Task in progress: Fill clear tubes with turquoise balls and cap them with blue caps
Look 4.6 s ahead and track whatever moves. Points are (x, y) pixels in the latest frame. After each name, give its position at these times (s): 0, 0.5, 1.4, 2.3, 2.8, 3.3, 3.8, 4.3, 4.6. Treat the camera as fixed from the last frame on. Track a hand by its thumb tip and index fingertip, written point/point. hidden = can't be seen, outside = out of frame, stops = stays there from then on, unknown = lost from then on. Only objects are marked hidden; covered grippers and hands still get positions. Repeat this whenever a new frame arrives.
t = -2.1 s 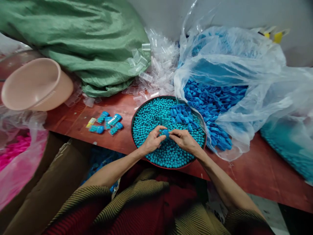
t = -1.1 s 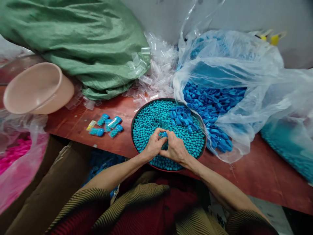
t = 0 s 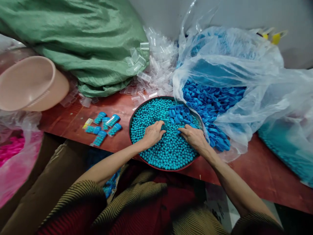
left hand: (165, 131)/(165, 125) (166, 130)/(167, 127) (171, 132)/(170, 125) (168, 135)/(166, 128) (169, 134)/(170, 125) (171, 133)/(170, 123) (169, 134)/(168, 128) stops
right hand: (182, 134)/(178, 133) (175, 128)/(178, 126) (170, 127)/(168, 127) (172, 128)/(171, 127) (173, 131)/(169, 130) (172, 131)/(170, 131) (174, 133)/(169, 127) (160, 145)/(166, 125) (157, 145)/(163, 129)

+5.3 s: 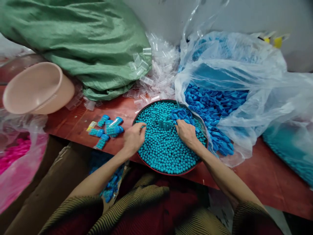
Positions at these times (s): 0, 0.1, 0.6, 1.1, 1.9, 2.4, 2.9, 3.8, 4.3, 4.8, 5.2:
clear tube of turquoise balls with blue cap: hidden hidden hidden (171, 127) (173, 125) (173, 125) (172, 127) (170, 130) (167, 132) (122, 122) (114, 124)
left hand: (144, 126)/(145, 124) (156, 128)/(157, 124) (169, 127)/(165, 123) (172, 129)/(169, 126) (171, 127)/(171, 126) (172, 128)/(172, 125) (173, 131)/(173, 124) (172, 134)/(172, 125) (171, 134)/(171, 130) (127, 124)/(126, 118) (153, 125)/(152, 122)
right hand: (176, 126)/(177, 125) (178, 129)/(179, 128) (175, 128)/(177, 128) (181, 132)/(182, 128) (180, 127)/(178, 119) (180, 127)/(174, 122) (177, 127)/(176, 129) (176, 129)/(173, 120) (161, 144)/(166, 128) (180, 126)/(179, 125) (181, 127)/(176, 125)

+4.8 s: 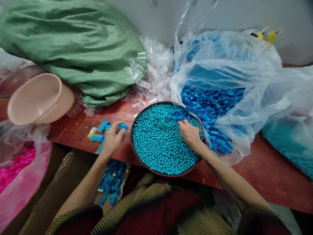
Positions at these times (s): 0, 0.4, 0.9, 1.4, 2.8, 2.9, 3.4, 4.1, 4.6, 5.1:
clear tube of turquoise balls with blue cap: hidden hidden hidden (174, 130) (170, 128) (169, 129) (167, 132) (168, 134) (154, 133) (113, 135)
left hand: (126, 129)/(125, 123) (152, 128)/(150, 125) (168, 123)/(165, 122) (175, 127)/(171, 123) (171, 133)/(172, 127) (171, 134)/(172, 125) (170, 134)/(170, 128) (172, 137)/(172, 128) (155, 135)/(155, 129) (150, 123)/(147, 118)
right hand: (178, 128)/(177, 126) (179, 128)/(174, 126) (180, 129)/(177, 131) (181, 134)/(177, 134) (174, 129)/(169, 125) (173, 129)/(168, 127) (174, 136)/(169, 134) (162, 147)/(168, 126) (164, 140)/(167, 129) (181, 127)/(181, 128)

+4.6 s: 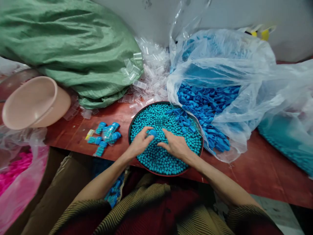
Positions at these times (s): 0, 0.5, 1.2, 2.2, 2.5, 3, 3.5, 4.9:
clear tube of turquoise balls with blue cap: (152, 133) (111, 137) stops
clear tube of turquoise balls with blue cap: hidden hidden (165, 123) (168, 124) (166, 128) (166, 128) (165, 132) (165, 133)
left hand: (152, 135)/(153, 130) (148, 123)/(145, 118) (167, 125)/(166, 121) (167, 128)/(167, 121) (164, 129)/(165, 123) (166, 131)/(167, 121) (167, 132)/(168, 126) (168, 137)/(167, 126)
right hand: (162, 139)/(165, 129) (179, 126)/(179, 127) (175, 124)/(174, 119) (173, 125)/(172, 128) (174, 127)/(172, 128) (171, 127)/(170, 129) (169, 133)/(167, 135) (169, 131)/(165, 128)

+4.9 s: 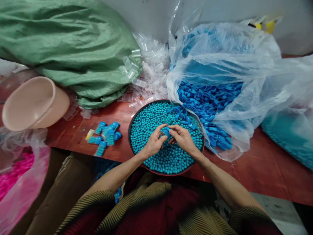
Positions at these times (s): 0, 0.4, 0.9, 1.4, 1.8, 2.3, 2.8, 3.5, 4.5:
clear tube of turquoise balls with blue cap: (165, 133) (163, 132) (163, 131) (163, 132) (122, 127) (127, 117) stops
clear tube of turquoise balls with blue cap: hidden hidden hidden hidden hidden hidden (170, 120) (168, 119) (170, 127)
left hand: (168, 136)/(167, 125) (168, 134)/(167, 128) (167, 133)/(166, 127) (168, 134)/(167, 130) (126, 130)/(125, 123) (166, 120)/(164, 114) (172, 122)/(170, 117) (167, 123)/(169, 122) (171, 132)/(172, 122)
right hand: (169, 130)/(165, 127) (160, 143)/(164, 127) (159, 145)/(161, 126) (158, 145)/(162, 128) (170, 133)/(169, 127) (182, 124)/(180, 125) (182, 125)/(182, 124) (174, 120)/(172, 120) (176, 128)/(172, 124)

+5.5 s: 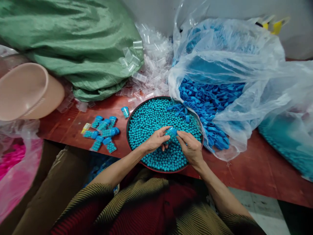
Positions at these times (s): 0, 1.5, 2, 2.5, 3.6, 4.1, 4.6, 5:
clear tube of turquoise balls with blue cap: (171, 133) (168, 132) (159, 130) hidden hidden hidden hidden hidden
left hand: (174, 137)/(173, 127) (173, 135)/(173, 126) (159, 131)/(160, 126) (122, 115)/(121, 107) (153, 114)/(153, 106) (156, 107)/(156, 110) (131, 79)/(133, 82) (140, 74)/(140, 75)
right hand: (179, 137)/(174, 133) (162, 145)/(168, 124) (158, 142)/(162, 124) (163, 137)/(160, 128) (159, 159)/(154, 153) (164, 127)/(165, 128) (154, 66)/(154, 68) (150, 72)/(150, 71)

